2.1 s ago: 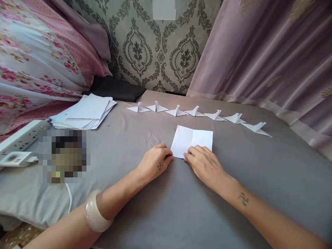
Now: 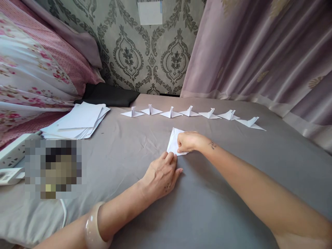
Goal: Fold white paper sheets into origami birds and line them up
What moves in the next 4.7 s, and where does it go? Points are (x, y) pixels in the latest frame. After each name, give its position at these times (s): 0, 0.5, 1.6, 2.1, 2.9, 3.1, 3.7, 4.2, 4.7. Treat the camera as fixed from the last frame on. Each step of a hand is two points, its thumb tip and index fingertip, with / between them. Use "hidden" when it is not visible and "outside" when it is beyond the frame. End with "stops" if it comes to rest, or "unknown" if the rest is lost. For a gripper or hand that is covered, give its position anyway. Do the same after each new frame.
left hand: (182, 171)/(176, 165) (182, 171)/(177, 161) (165, 156)/(165, 155) (176, 161)/(183, 160) (184, 164)/(186, 157) (183, 165)/(187, 157) (178, 164)/(179, 165) (177, 156)/(179, 153) (172, 155)/(179, 152)
right hand: (181, 151)/(182, 150) (177, 153)/(181, 151) (177, 153)/(181, 151) (182, 135)/(182, 138) (194, 156)/(187, 150) (195, 158)/(186, 151) (191, 167)/(184, 153) (197, 161)/(185, 152) (188, 156)/(186, 158)

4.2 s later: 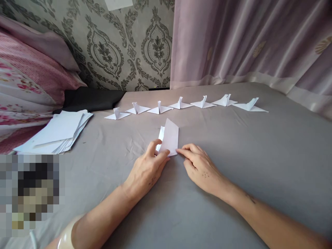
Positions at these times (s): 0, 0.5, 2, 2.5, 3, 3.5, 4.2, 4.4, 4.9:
left hand: (165, 158)/(168, 153) (160, 157)/(169, 152) (166, 154)/(167, 153) (173, 154)/(173, 154) (169, 158)/(173, 157) (146, 152)/(155, 148) (155, 157)/(154, 158) stops
right hand: (189, 160)/(175, 151) (178, 155)/(177, 157) (185, 157)/(174, 153) (185, 159)/(176, 158) (186, 161)/(177, 160) (185, 163)/(170, 154) (180, 164)/(168, 155) stops

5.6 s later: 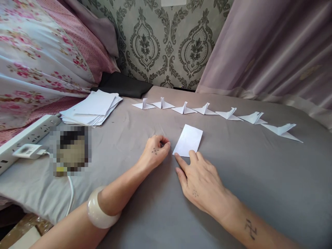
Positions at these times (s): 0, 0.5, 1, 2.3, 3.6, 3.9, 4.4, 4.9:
white folding paper sheet: (188, 140) (190, 140) (191, 141) (200, 151) (194, 148) stops
left hand: (169, 143)/(170, 146) (176, 153)/(184, 154) (174, 151)/(181, 152) (198, 170)/(208, 168) (204, 169)/(200, 172) (203, 167)/(199, 171) (199, 165)/(202, 171) (199, 164)/(201, 170)
right hand: (179, 169)/(176, 154) (186, 168)/(184, 158) (204, 167)/(196, 162) (214, 159)/(206, 154) (221, 174)/(214, 173) (220, 173)/(215, 175) (220, 170)/(217, 175) (228, 173)/(224, 175)

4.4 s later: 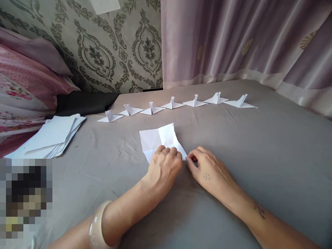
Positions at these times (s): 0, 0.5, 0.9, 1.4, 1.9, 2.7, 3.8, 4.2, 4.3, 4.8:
white folding paper sheet: (162, 144) (163, 144) (162, 144) (163, 143) (164, 144) (163, 142) (163, 141) (162, 141) (162, 142) (171, 144)
left hand: (170, 161)/(174, 165) (170, 159)/(174, 164) (170, 160)/(175, 163) (171, 160)/(176, 163) (170, 158)/(174, 163) (159, 153)/(156, 156) (157, 144)/(148, 154) (155, 145)/(149, 154) (156, 144)/(152, 152) (161, 153)/(158, 153)
right hand: (191, 157)/(190, 164) (198, 158)/(196, 161) (193, 160)/(189, 164) (191, 159)/(191, 165) (194, 152)/(189, 150) (180, 172)/(179, 170) (172, 170)/(170, 157) (170, 167)/(166, 154) (168, 166)/(165, 154) (178, 159)/(177, 147)

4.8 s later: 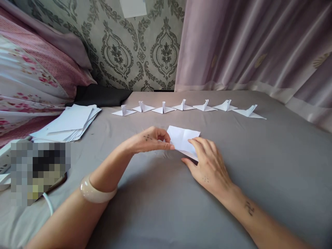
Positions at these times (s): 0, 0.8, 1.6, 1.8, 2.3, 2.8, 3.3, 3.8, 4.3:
white folding paper sheet: (184, 142) (178, 138) (174, 136) (174, 136) (173, 136) (173, 137) (174, 138) (173, 136) (172, 135)
left hand: (175, 147)/(170, 148) (156, 157)/(162, 159) (157, 156)/(159, 155) (157, 154)/(159, 156) (156, 152)/(157, 157) (157, 153)/(163, 154) (166, 163)/(165, 165) (170, 159)/(173, 151) (170, 159)/(173, 152)
right hand: (188, 157)/(188, 145) (179, 156)/(177, 160) (171, 147)/(176, 155) (170, 147)/(174, 153) (170, 148)/(176, 151) (172, 149)/(173, 148) (167, 141)/(173, 144) (180, 144)/(172, 141) (170, 142)/(163, 143)

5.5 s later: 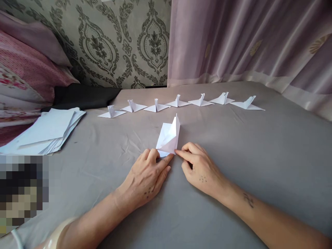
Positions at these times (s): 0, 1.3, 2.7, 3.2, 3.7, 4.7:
white folding paper sheet: (169, 137) (167, 138) (161, 138) (160, 139) (163, 139) (180, 145)
left hand: (168, 169)/(174, 154) (158, 153)/(157, 159) (143, 142)/(144, 148) (143, 144)/(145, 148) (145, 150)/(157, 147) (177, 175)/(194, 151)
right hand: (189, 160)/(173, 152) (188, 161)/(171, 153) (156, 176)/(155, 158) (143, 180)/(150, 157) (165, 172)/(165, 162) (200, 147)/(196, 140)

